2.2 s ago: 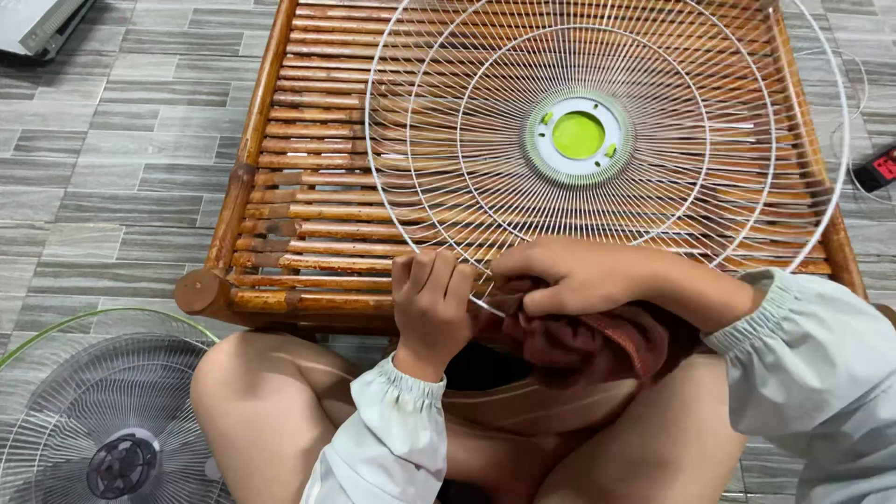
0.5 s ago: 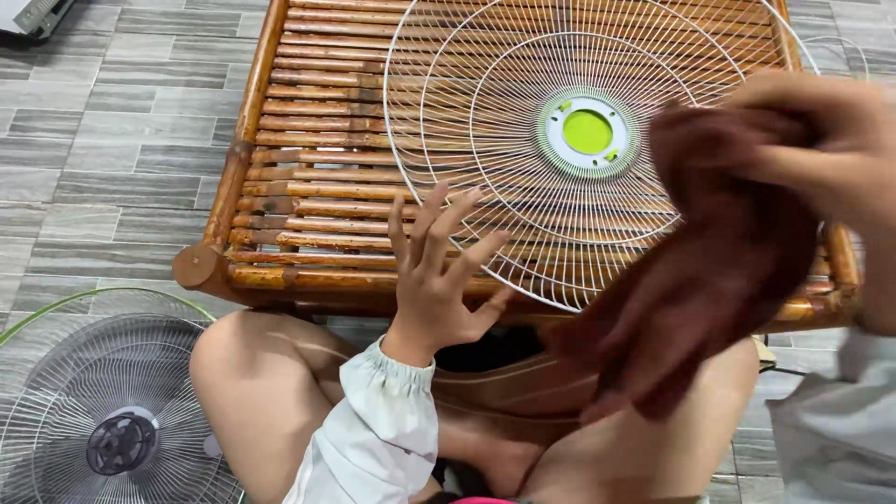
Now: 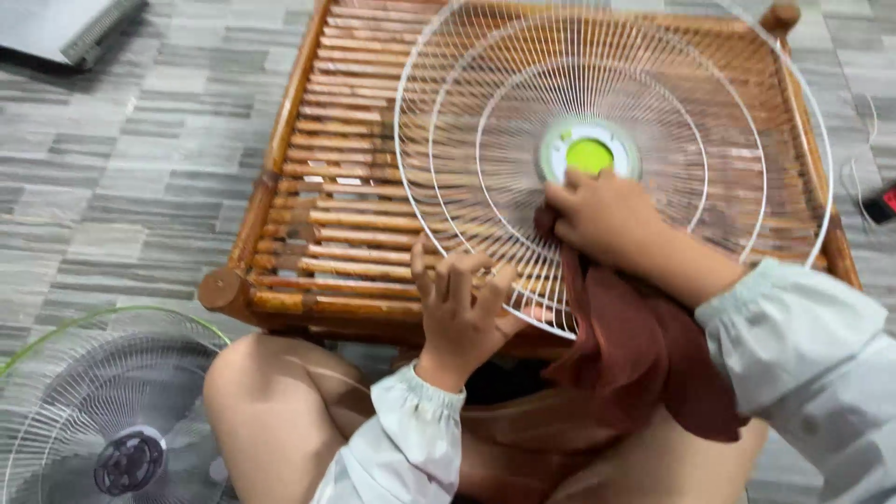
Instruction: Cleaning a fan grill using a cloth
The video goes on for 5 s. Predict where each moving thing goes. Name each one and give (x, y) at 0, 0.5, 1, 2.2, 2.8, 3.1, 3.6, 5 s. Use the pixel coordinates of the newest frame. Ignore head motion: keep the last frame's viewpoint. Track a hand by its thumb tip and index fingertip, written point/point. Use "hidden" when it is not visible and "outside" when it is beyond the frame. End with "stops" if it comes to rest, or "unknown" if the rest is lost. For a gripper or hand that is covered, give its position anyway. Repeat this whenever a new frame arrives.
white wire fan grill with green hub: (589, 157) (606, 182) (600, 178) (595, 186) (592, 176) (595, 181) (586, 183) (611, 203)
maroon cloth: (630, 336) (621, 370) (611, 341) (582, 375) (586, 344) (577, 369) (590, 318) (800, 312)
left hand: (551, 308)/(514, 266) (521, 301)/(506, 253) (552, 324)/(504, 254) (503, 296)/(504, 273) (506, 299)/(514, 273) (510, 297)/(508, 273) (500, 296)/(496, 291) (561, 345)/(526, 297)
right hand: (566, 222)/(554, 192) (536, 298)/(506, 299) (560, 236)/(569, 216) (482, 299)/(488, 295) (543, 235)/(550, 220) (484, 289)/(488, 285) (564, 199)/(582, 181) (851, 220)/(840, 180)

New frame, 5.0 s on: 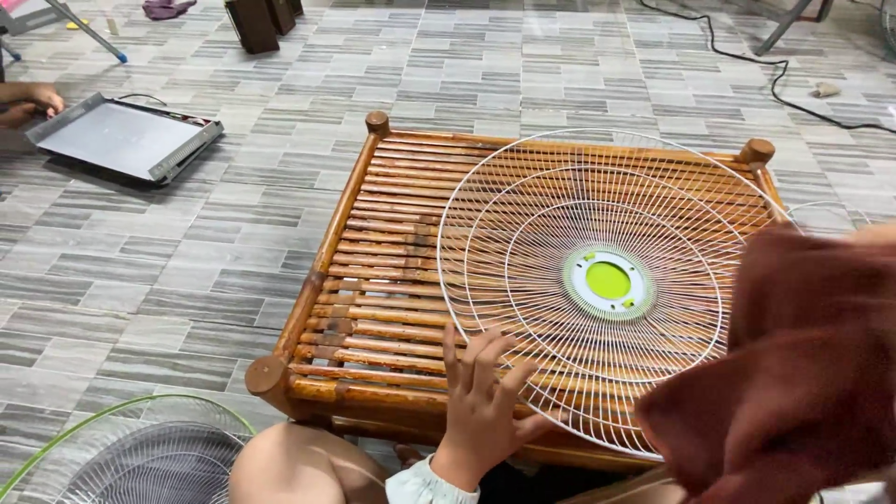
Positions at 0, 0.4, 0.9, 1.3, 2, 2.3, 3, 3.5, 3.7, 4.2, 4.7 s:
white wire fan grill with green hub: (608, 280) (606, 275) (613, 275) (593, 264) (597, 276) (582, 261) (591, 265) (584, 261) (595, 263) (584, 264) (589, 268)
maroon cloth: (784, 378) (644, 409) (640, 450) (652, 400) (613, 439) (639, 391) (619, 404) (601, 420) (591, 416) (628, 407) (623, 410)
left hand: (571, 410)/(537, 364) (572, 414)/(531, 360) (551, 390)/(514, 345) (572, 414)/(516, 354) (541, 407)/(510, 369) (572, 410)/(529, 361) (557, 411)/(547, 360) (550, 376)/(560, 364) (543, 384)/(546, 373) (568, 404)/(555, 357) (562, 408)/(559, 372)
right hand: (811, 296)/(795, 263) (573, 321)/(575, 292) (562, 417)/(557, 421) (561, 302)/(572, 283) (541, 393)/(507, 392) (562, 310)/(571, 282) (532, 328)/(521, 320) (498, 381)/(460, 370) (507, 363)/(502, 369) (539, 349)/(543, 330) (542, 347)/(533, 328)

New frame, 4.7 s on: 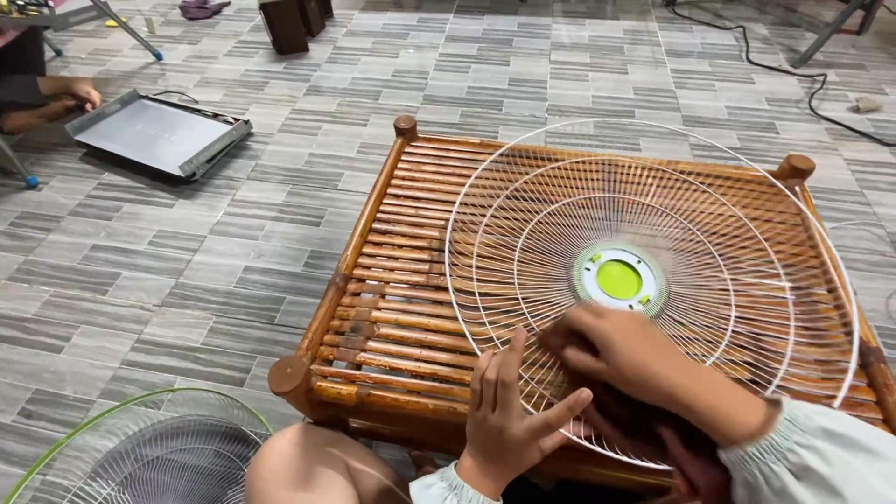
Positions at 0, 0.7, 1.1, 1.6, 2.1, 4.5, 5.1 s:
white wire fan grill with green hub: (619, 280) (623, 285) (623, 275) (627, 276) (639, 280) (613, 280) (607, 280)
maroon cloth: (651, 427) (646, 441) (672, 435) (679, 412) (674, 471) (766, 349) (681, 371)
left hand: (588, 421)/(587, 385) (571, 415)/(578, 377) (578, 415)/(545, 400) (594, 426)/(545, 411) (562, 410)/(544, 411) (505, 370)/(500, 354) (543, 393)/(504, 343)
right hand: (567, 359)/(558, 339) (581, 388)/(568, 397) (602, 388)/(578, 379) (617, 303)/(617, 317) (606, 440)/(582, 455) (828, 248)/(846, 217) (653, 240)/(649, 228)

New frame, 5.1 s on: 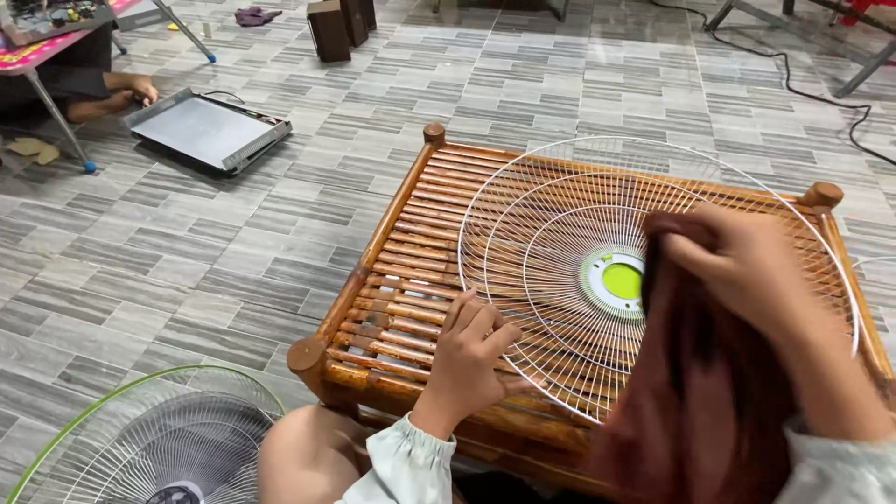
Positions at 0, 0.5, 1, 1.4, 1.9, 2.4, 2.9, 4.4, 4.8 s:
white wire fan grill with green hub: (623, 281) (617, 273) (613, 279) (614, 274) (620, 272) (624, 271) (625, 274) (617, 272) (607, 264)
maroon cloth: (693, 378) (651, 420) (611, 410) (632, 403) (630, 446) (645, 421) (727, 401) (641, 460) (642, 412)
left hand: (553, 384)/(519, 336) (572, 405)/(535, 341) (568, 408)/(522, 326) (532, 376)/(523, 336) (529, 374)/(526, 336) (580, 410)/(529, 338) (583, 414)/(528, 355) (572, 398)/(523, 315) (577, 404)/(520, 313)
right hand: (673, 248)/(670, 237) (558, 317)/(566, 306) (546, 353)/(526, 352) (613, 288)/(633, 280) (563, 391)/(552, 356) (633, 371)/(632, 337) (748, 340)/(748, 306) (563, 404)/(547, 386) (593, 305)/(584, 276)

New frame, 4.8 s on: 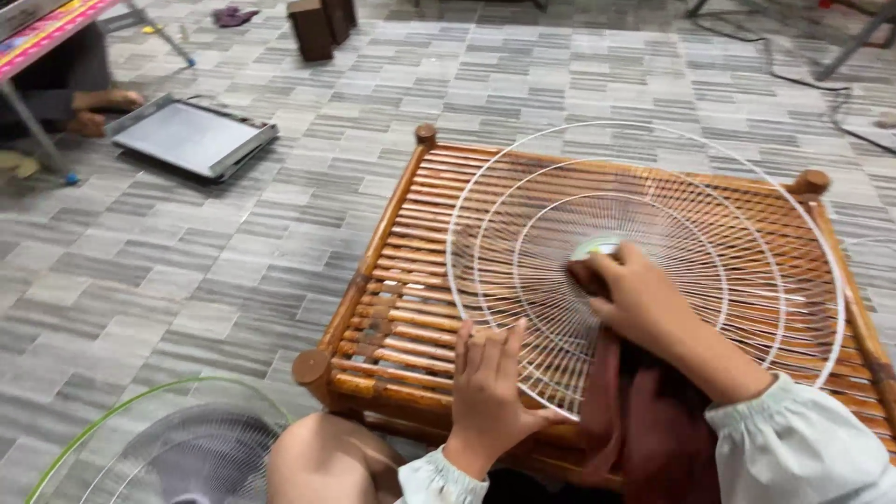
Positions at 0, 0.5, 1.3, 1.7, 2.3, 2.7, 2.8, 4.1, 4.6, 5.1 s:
white wire fan grill with green hub: (606, 266) (622, 279) (622, 280) (625, 286) (622, 277) (629, 285) (629, 283) (622, 283) (635, 285) (628, 280)
maroon cloth: (644, 413) (629, 412) (634, 432) (627, 418) (637, 456) (627, 423) (621, 412) (620, 436) (628, 433) (643, 420)
left hand: (582, 411)/(521, 319) (565, 395)/(533, 319) (575, 409)/(534, 324) (553, 389)/(527, 330) (569, 408)/(526, 324) (528, 388)/(528, 328) (581, 432)/(529, 330) (576, 427)/(546, 349) (566, 400)/(552, 341) (587, 421)/(569, 347)
right hand: (592, 306)/(581, 277) (588, 404)/(563, 392) (567, 382)/(549, 351) (576, 375)/(550, 339) (554, 389)/(528, 361) (568, 363)/(538, 343) (579, 320)/(576, 298) (563, 344)/(564, 316) (570, 386)/(534, 364) (617, 315)/(620, 273)

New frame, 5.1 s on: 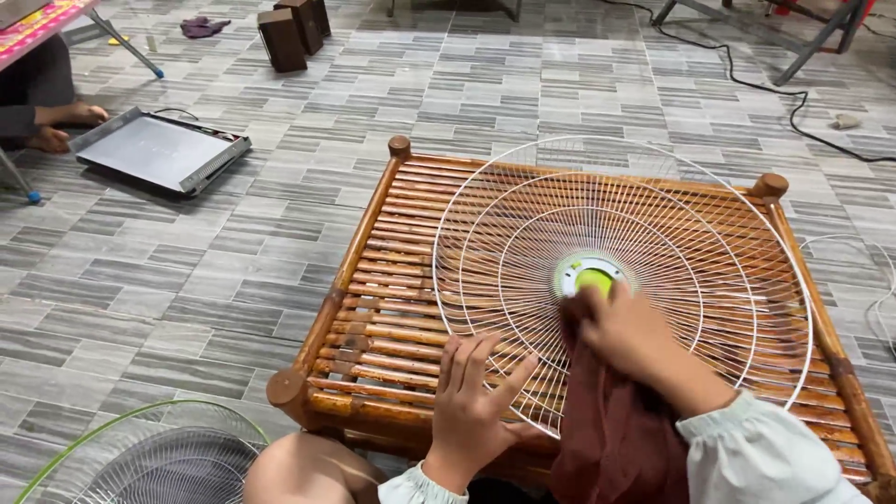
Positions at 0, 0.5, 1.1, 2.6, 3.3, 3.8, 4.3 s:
white wire fan grill with green hub: (594, 284) (600, 290) (596, 285) (605, 302) (603, 296) (607, 305) (609, 304)
maroon cloth: (616, 420) (609, 463) (611, 434) (603, 442) (609, 465) (608, 432) (612, 471)
left hand: (556, 429)/(537, 355) (552, 409)/(533, 348) (557, 420)/(535, 349) (527, 400)/(524, 346) (550, 424)/(517, 342) (561, 442)/(514, 347) (548, 418)/(518, 349)
right hand: (587, 318)/(589, 276) (529, 400)/(513, 371) (577, 334)/(580, 309) (538, 398)/(521, 386) (523, 390)/(525, 365) (536, 332)/(542, 334) (517, 404)/(520, 391)

